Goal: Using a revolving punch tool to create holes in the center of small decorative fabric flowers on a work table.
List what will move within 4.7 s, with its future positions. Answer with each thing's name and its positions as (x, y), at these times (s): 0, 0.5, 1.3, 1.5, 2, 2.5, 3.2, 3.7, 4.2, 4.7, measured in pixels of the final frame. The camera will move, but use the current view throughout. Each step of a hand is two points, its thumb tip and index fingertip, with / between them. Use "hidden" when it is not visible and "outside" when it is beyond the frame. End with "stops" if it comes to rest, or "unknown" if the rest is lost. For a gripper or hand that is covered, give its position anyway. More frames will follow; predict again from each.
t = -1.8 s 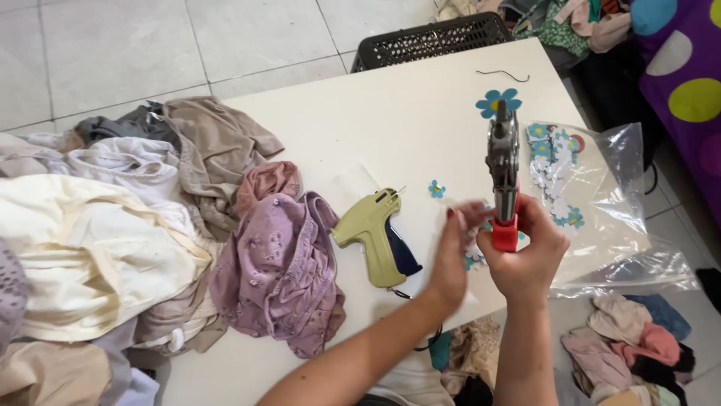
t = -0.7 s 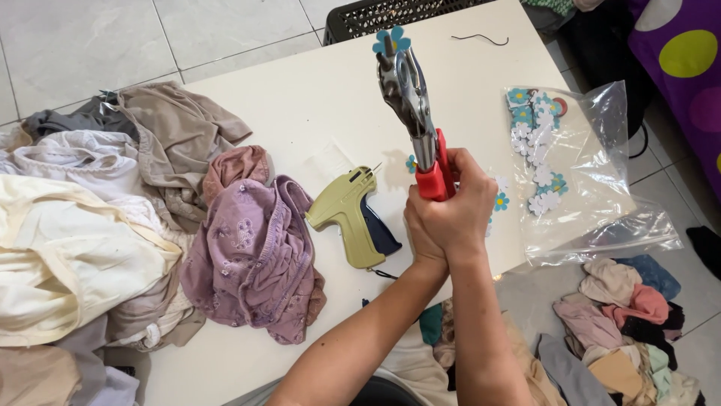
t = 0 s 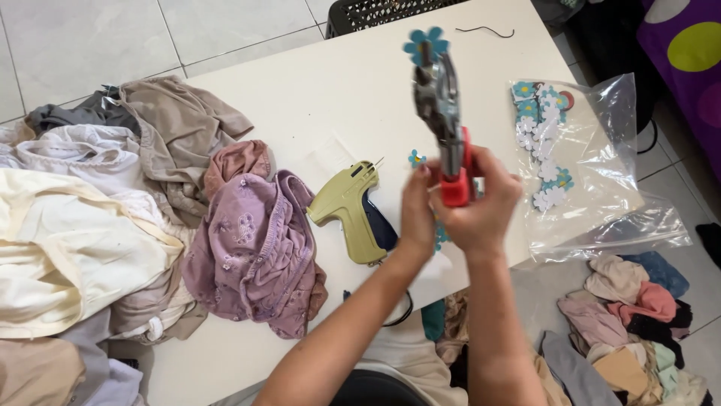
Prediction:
red-handled revolving punch pliers: (447, 133) (462, 171) (508, 183) (507, 183) (521, 188) (522, 187) (531, 185) stops
blue fabric flower: (426, 46) (429, 104) (389, 128) (386, 130) (379, 134) stops
blue fabric flower with white back: (417, 159) (417, 159) (417, 159) (417, 159) (417, 159) (417, 159) (417, 159) (417, 159) (417, 159) (430, 185)
left hand: (429, 163)/(448, 157) (418, 105)/(425, 97) (380, 124)/(386, 130) (404, 142)/(409, 125) (442, 179)/(451, 158) (423, 184)/(435, 179) (445, 196)/(444, 189) (451, 181)/(451, 182) (418, 167)/(439, 170) (399, 201)/(424, 198)
right hand: (433, 189)/(445, 157) (467, 211)/(485, 175) (502, 241)/(537, 196) (498, 241)/(534, 196) (511, 243)/(549, 200) (511, 241)/(551, 199) (519, 235)/(556, 197) stops

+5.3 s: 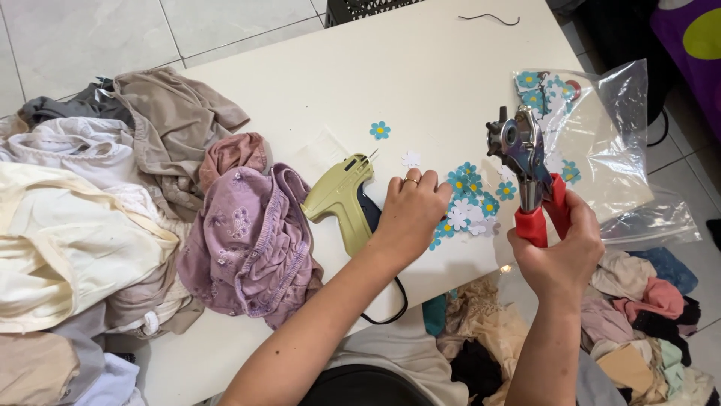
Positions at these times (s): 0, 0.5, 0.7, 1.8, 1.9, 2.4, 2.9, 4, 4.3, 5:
red-handled revolving punch pliers: (531, 180) (529, 182) (529, 183) (475, 200) (476, 201) (471, 200) (471, 199) (474, 198) (481, 185) (457, 167)
blue fabric flower with white back: (411, 160) (402, 147) (399, 143) hidden hidden hidden hidden hidden hidden (397, 145)
blue fabric flower: hidden hidden hidden (421, 147) (425, 147) (424, 153) (425, 154) (432, 150) (442, 129) (426, 88)
left hand: (407, 209)/(435, 203) (411, 188)/(421, 182) (383, 176)/(396, 169) (426, 135)/(425, 128) (424, 140)/(423, 135) (424, 139)/(430, 137) (422, 141)/(427, 140) (412, 138)/(427, 141) (399, 128)/(426, 114) (460, 217)/(483, 203)
right hand: (518, 229)/(559, 190) (520, 233)/(560, 194) (520, 232)/(559, 194) (489, 248)/(517, 195) (491, 248)/(518, 194) (485, 246)/(510, 191) (481, 243)/(505, 194) (480, 230)/(504, 209) (480, 225)/(504, 197) (452, 225)/(472, 187)

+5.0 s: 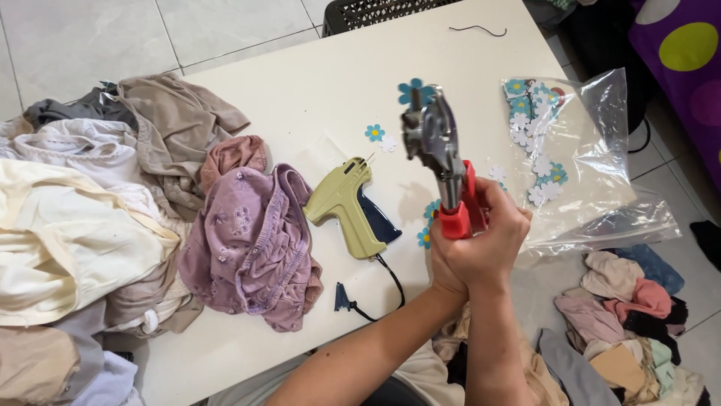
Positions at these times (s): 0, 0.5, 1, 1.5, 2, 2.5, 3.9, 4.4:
red-handled revolving punch pliers: (446, 167) (458, 171) (476, 168) (468, 165) (501, 203) (474, 211) (549, 215) (526, 216)
blue fabric flower: (416, 92) (442, 92) (475, 90) (454, 88) (472, 143) (420, 151) (374, 137) (374, 137)
blue fabric flower: hidden hidden hidden hidden hidden hidden (458, 184) (433, 160)
left hand: (450, 217)/(472, 203) (436, 210)/(464, 178) (436, 206)/(455, 221) (444, 203)/(465, 210) (411, 156)/(424, 131) (408, 152)/(409, 151) (452, 194)/(449, 182) (429, 163)/(432, 157)
right hand: (441, 221)/(460, 185) (442, 221)/(461, 189) (437, 214)/(457, 187) (435, 204)/(447, 189) (482, 228)/(506, 208) (479, 248)/(501, 201) (539, 252)/(576, 220) (524, 257)/(555, 219)

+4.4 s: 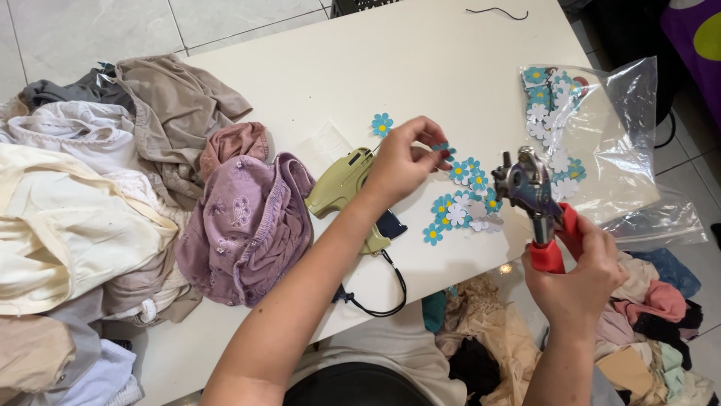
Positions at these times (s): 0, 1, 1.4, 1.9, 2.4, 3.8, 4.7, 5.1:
red-handled revolving punch pliers: (540, 211) (477, 201) (477, 202) (479, 201) (480, 200) (489, 196) (476, 160) (485, 157)
blue fabric flower: (443, 149) (431, 154) (433, 156) (432, 154) (434, 155) (448, 140) (449, 76) (477, 72)
left hand: (438, 152)/(442, 145) (423, 150)/(429, 142) (423, 151)/(430, 145) (423, 151)/(430, 145) (424, 152)/(429, 145) (386, 108)/(420, 96) (454, 202)/(483, 202) (418, 201)/(433, 194)
right hand: (535, 253)/(571, 214) (483, 240)/(517, 201) (483, 237)/(516, 203) (484, 233)/(514, 203) (487, 227)/(515, 207) (488, 234)/(515, 209) (459, 210)/(487, 176) (460, 206)/(483, 180)

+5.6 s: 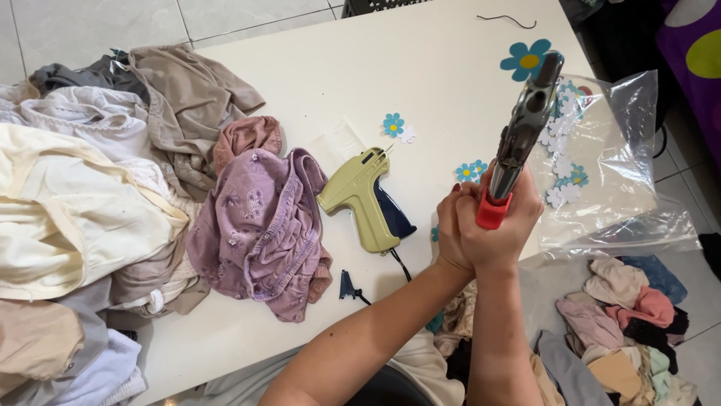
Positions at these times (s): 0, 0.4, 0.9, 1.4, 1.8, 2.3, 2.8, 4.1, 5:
red-handled revolving punch pliers: (514, 152) (501, 165) (487, 179) (502, 185) (526, 187) (543, 188) (540, 190) (494, 198) (493, 198)
blue fabric flower: (527, 60) (477, 86) (455, 121) (429, 112) (416, 112) (400, 116) stops
blue fabric flower: hidden hidden hidden hidden hidden hidden (468, 170) (451, 133) (456, 148)
left hand: (473, 210)/(486, 193) (451, 175)/(454, 157) (444, 122)/(446, 118) (420, 116)/(419, 118) (401, 111)/(408, 112) (460, 153)/(453, 139) (459, 176)/(464, 169) (444, 130)/(451, 127) (447, 145)/(457, 142)
right hand: (470, 202)/(481, 186) (486, 214)/(505, 193) (487, 228)/(502, 197) (495, 238)/(518, 194) (517, 238)/(547, 205) (529, 236)/(565, 202) (528, 238)/(563, 205) (499, 248)/(534, 206) (496, 247)/(531, 205)

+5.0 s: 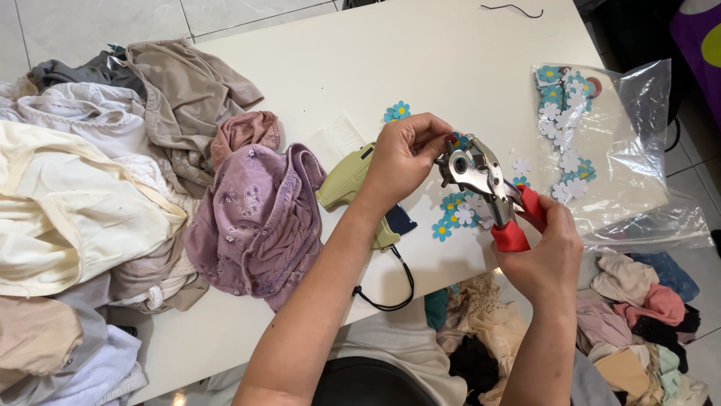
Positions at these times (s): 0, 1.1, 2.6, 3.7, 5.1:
red-handled revolving punch pliers: (497, 193) (499, 193) (477, 141) (513, 119) (473, 171)
blue fabric flower: (458, 141) (461, 140) (452, 53) (525, 14) (410, 112)
left hand: (449, 138)/(460, 136) (451, 137)/(462, 135) (464, 201)/(483, 193) (500, 191)/(480, 175) (418, 109)/(425, 111)
right hand: (500, 243)/(537, 200) (503, 242)/(529, 198) (461, 190)/(491, 159) (475, 181)/(497, 157) (470, 214)/(511, 172)

